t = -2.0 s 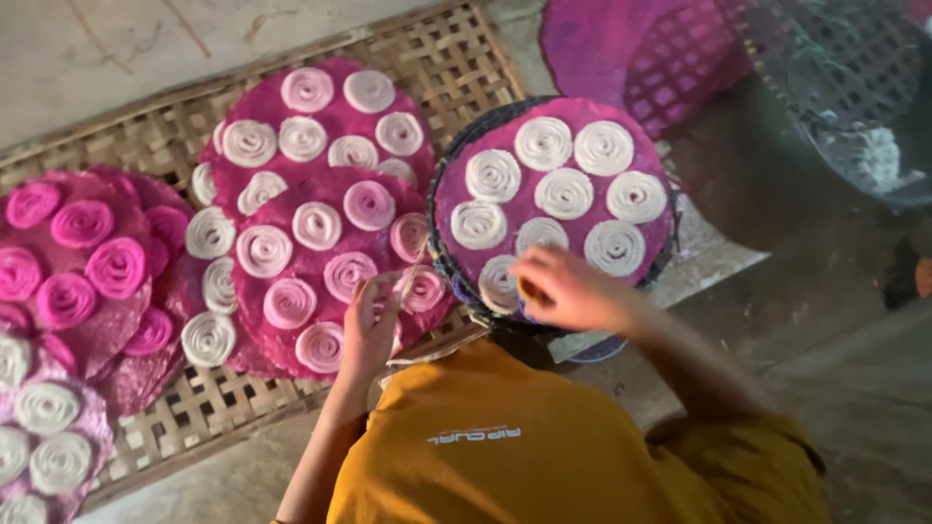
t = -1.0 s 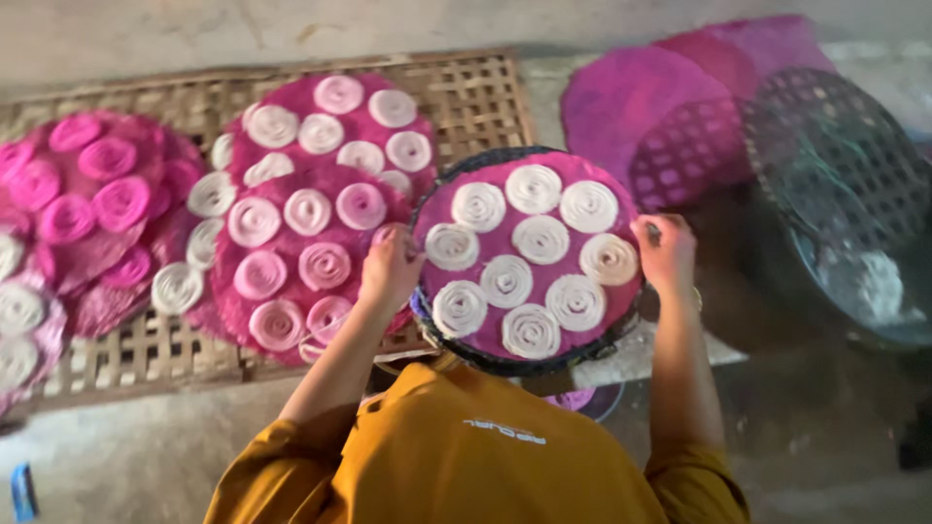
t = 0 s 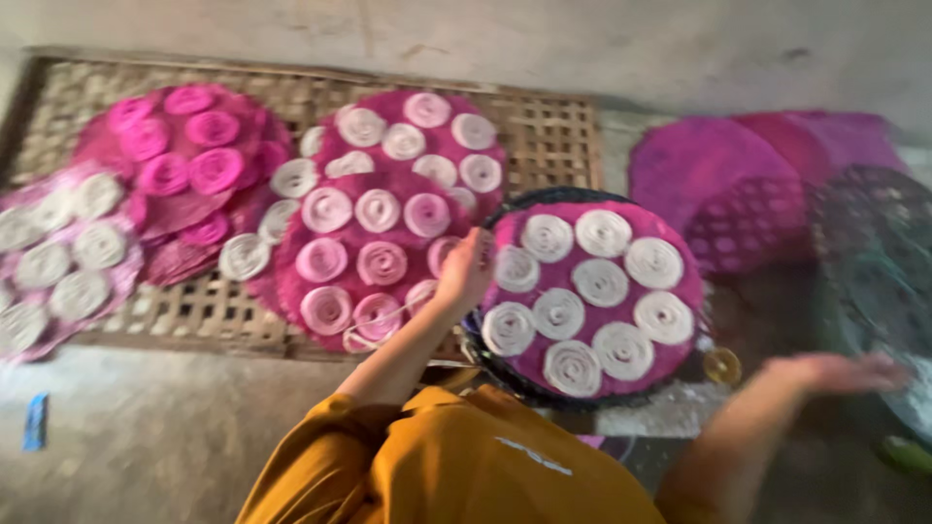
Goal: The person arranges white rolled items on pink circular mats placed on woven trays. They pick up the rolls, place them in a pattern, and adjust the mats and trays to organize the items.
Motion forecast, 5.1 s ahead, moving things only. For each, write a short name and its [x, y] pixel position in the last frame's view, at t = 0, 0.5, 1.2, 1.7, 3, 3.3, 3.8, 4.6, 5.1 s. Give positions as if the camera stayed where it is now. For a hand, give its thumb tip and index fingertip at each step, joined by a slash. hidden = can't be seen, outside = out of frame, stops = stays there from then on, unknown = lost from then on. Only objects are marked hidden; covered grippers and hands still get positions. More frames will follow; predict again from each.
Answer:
pink mat with ten white coils: [590, 298] [583, 296] [399, 193] [17, 178] hidden hidden hidden hidden hidden
black open-weave round tray: [580, 301] [580, 301] [580, 301] [580, 301] [598, 292] [832, 244] outside stops
small blue cup: hidden hidden hidden hidden hidden [643, 229] [643, 229] [620, 369] [731, 365]
small blue cup: hidden hidden hidden hidden [480, 317] [480, 317] [480, 317] [524, 323] hidden
left hand: [493, 257]/[490, 241] [492, 262]/[488, 249] [272, 206]/[266, 191] outside [483, 243]/[481, 232] [536, 221]/[547, 207] [485, 285]/[486, 259] [518, 351]/[529, 300] [570, 337]/[576, 286]
right hand: [770, 327]/[772, 317] [704, 260]/[720, 253] [506, 128]/[516, 140] [134, 82]/[138, 57] [696, 332]/[700, 333] [891, 361]/[875, 363] [830, 295]/[868, 301] [606, 381]/[622, 336] [711, 366]/[760, 346]

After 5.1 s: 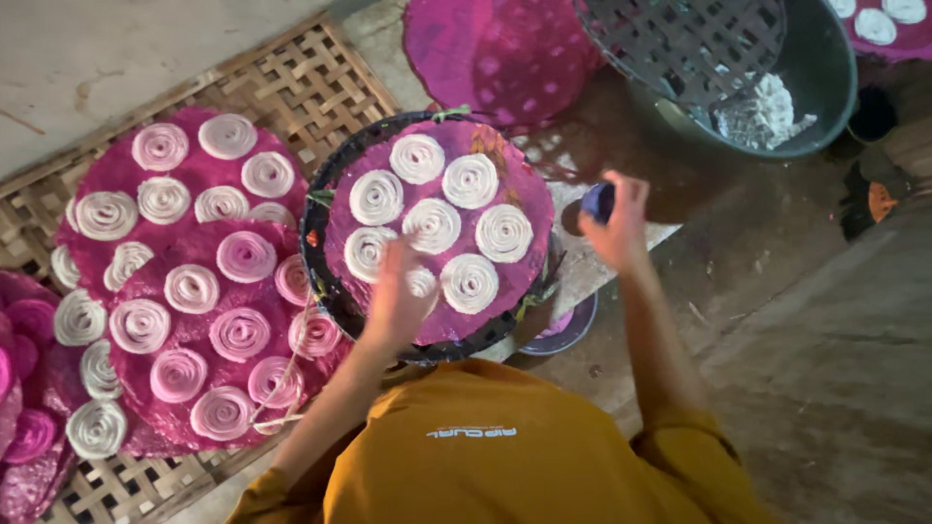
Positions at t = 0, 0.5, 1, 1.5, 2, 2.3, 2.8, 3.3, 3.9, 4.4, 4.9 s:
pink mat with eight white coils: [437, 230] [438, 231] [445, 218] [87, 307] outside stops
small blue cup: [597, 204] [615, 197] hidden hidden hidden hidden hidden hidden hidden hidden hidden
left hand: [447, 282]/[419, 235] [354, 262]/[332, 243] [344, 246]/[329, 217] outside outside outside outside outside outside outside outside
right hand: [584, 214]/[609, 171] [541, 183]/[553, 171] [511, 154]/[520, 153] outside/[9, 209] outside outside [127, 413]/[121, 408] outside outside outside [42, 431]/[51, 417]

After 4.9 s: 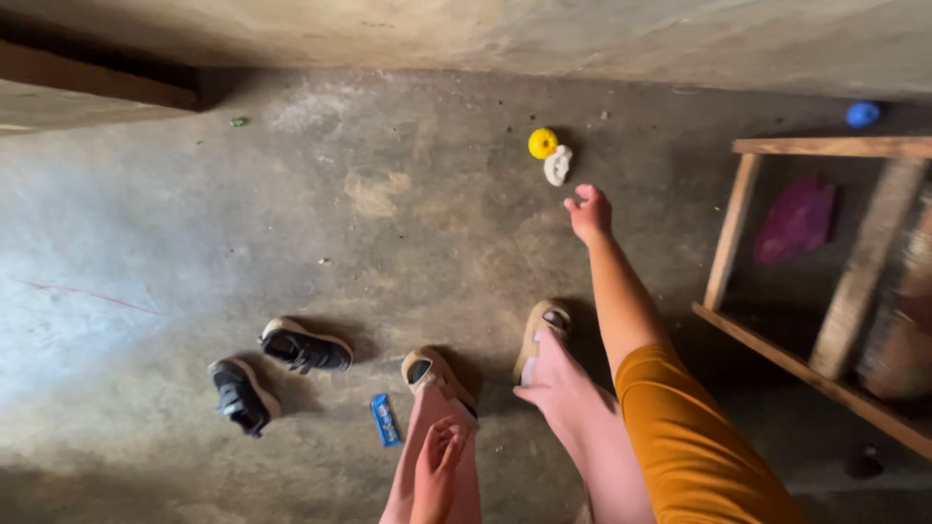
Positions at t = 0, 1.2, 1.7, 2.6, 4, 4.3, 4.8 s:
white dough coil: [558, 164] outside outside outside outside outside hidden
left hand: [460, 432]/[459, 415] outside unknown
right hand: [557, 187]/[574, 172] outside outside unknown

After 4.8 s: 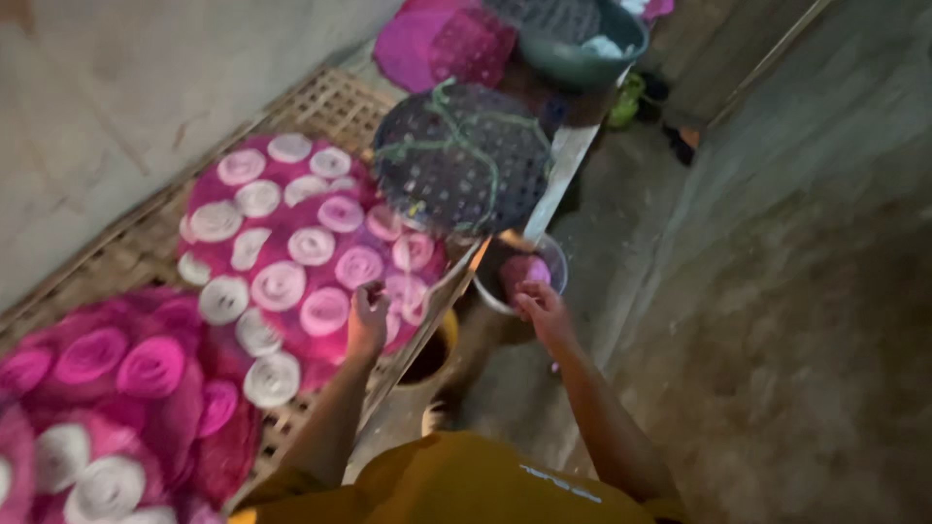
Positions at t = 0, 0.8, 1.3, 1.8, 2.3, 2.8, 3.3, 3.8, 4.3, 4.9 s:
black woven tray with green string: [462, 157] [470, 152] outside stops
small orange cup: hidden hidden [411, 155] [411, 155] [409, 157] [419, 137] [431, 152] [439, 142] [527, 157] hidden
small beige cup: hidden hidden [510, 122] [510, 122] [510, 122] [510, 122] [510, 122] [510, 122] [517, 114] [552, 103]
white dough coil: hidden hidden [454, 76] [454, 76] [442, 89] [448, 100] [446, 106] stops
left hand: [385, 291]/[379, 279] [425, 187]/[403, 178] [455, 136]/[437, 124] [433, 182]/[393, 177] [413, 174]/[379, 167] [421, 157]/[390, 153] [432, 175]/[401, 170] [441, 165]/[409, 157] [534, 188]/[508, 165] [529, 164]/[491, 146]
right hand: [517, 286]/[516, 279] [550, 130]/[550, 129] [600, 14]/[605, 13] [534, 51]/[534, 45] [437, 90]/[436, 88] [452, 99]/[452, 92] [442, 94]/[443, 89] [444, 103]/[441, 86] [521, 121]/[506, 90] [551, 110]/[545, 83]

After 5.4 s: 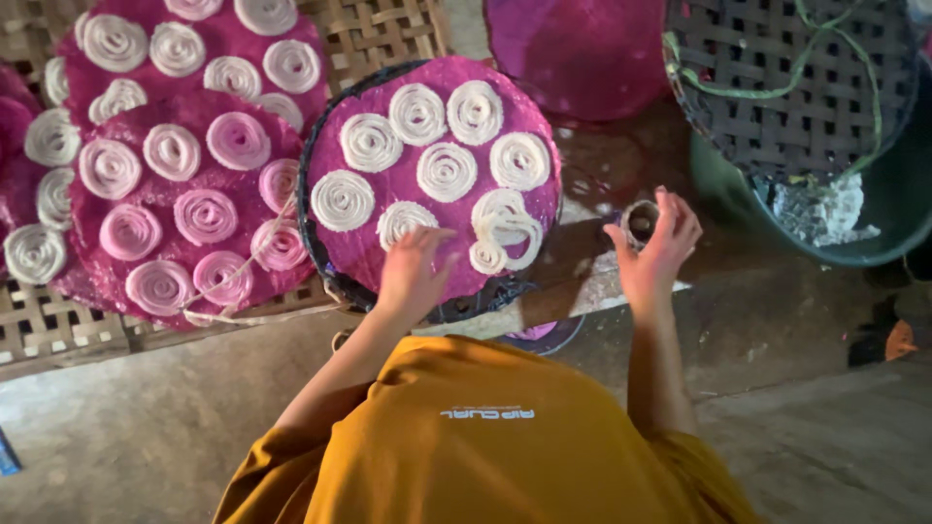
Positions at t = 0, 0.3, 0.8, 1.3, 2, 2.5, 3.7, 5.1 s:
loose white dough coil: [505, 242] [498, 242] [510, 243] [494, 254] [461, 262] [456, 262] [503, 222] hidden
left hand: [454, 257]/[448, 235] [478, 262]/[470, 249] [483, 245]/[472, 227] [478, 258]/[464, 253] [453, 273]/[447, 262] [441, 255]/[434, 247] [332, 252]/[307, 233] [282, 215]/[267, 196]
right hand: [600, 230]/[644, 197] [530, 239]/[541, 227] [519, 248]/[537, 224] [507, 263]/[513, 240] [497, 240]/[498, 222] [491, 255]/[491, 239] [546, 132]/[555, 125] [513, 92]/[520, 93]

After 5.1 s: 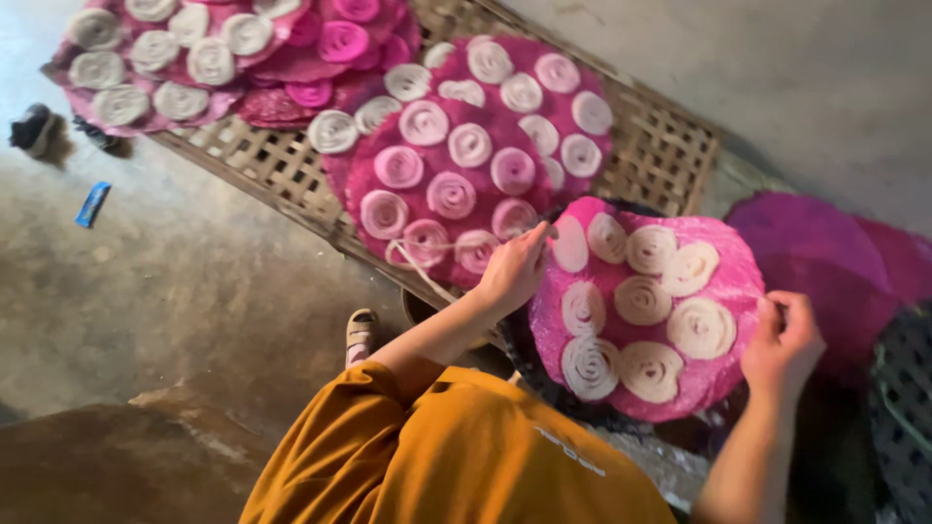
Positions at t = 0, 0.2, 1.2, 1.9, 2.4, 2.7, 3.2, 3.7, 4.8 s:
pink mat with nine white coils: [645, 309] [586, 253] [286, 116] stops
black tight-weave round tray: [619, 327] [619, 327] [619, 327] [619, 327] [650, 329] outside outside stops
small pink cup: hidden hidden hidden hidden hidden [722, 275] [722, 275] [751, 319] [800, 472]
small blue cup: hidden hidden hidden hidden hidden [546, 301] [541, 295] [619, 354] hidden
left hand: [546, 248]/[550, 230] [462, 184]/[469, 161] [323, 108]/[319, 80] [407, 191]/[397, 162] [547, 281]/[548, 240] [592, 269]/[603, 239] [526, 313]/[533, 269] [595, 377]/[612, 330] [545, 274]/[547, 242]
right hand: [765, 299]/[769, 303] [704, 224]/[708, 229] [527, 201]/[537, 188] [744, 388]/[774, 386] [763, 375]/[762, 376] outside [787, 371]/[819, 367] [738, 314]/[768, 295] [754, 438]/[824, 437]

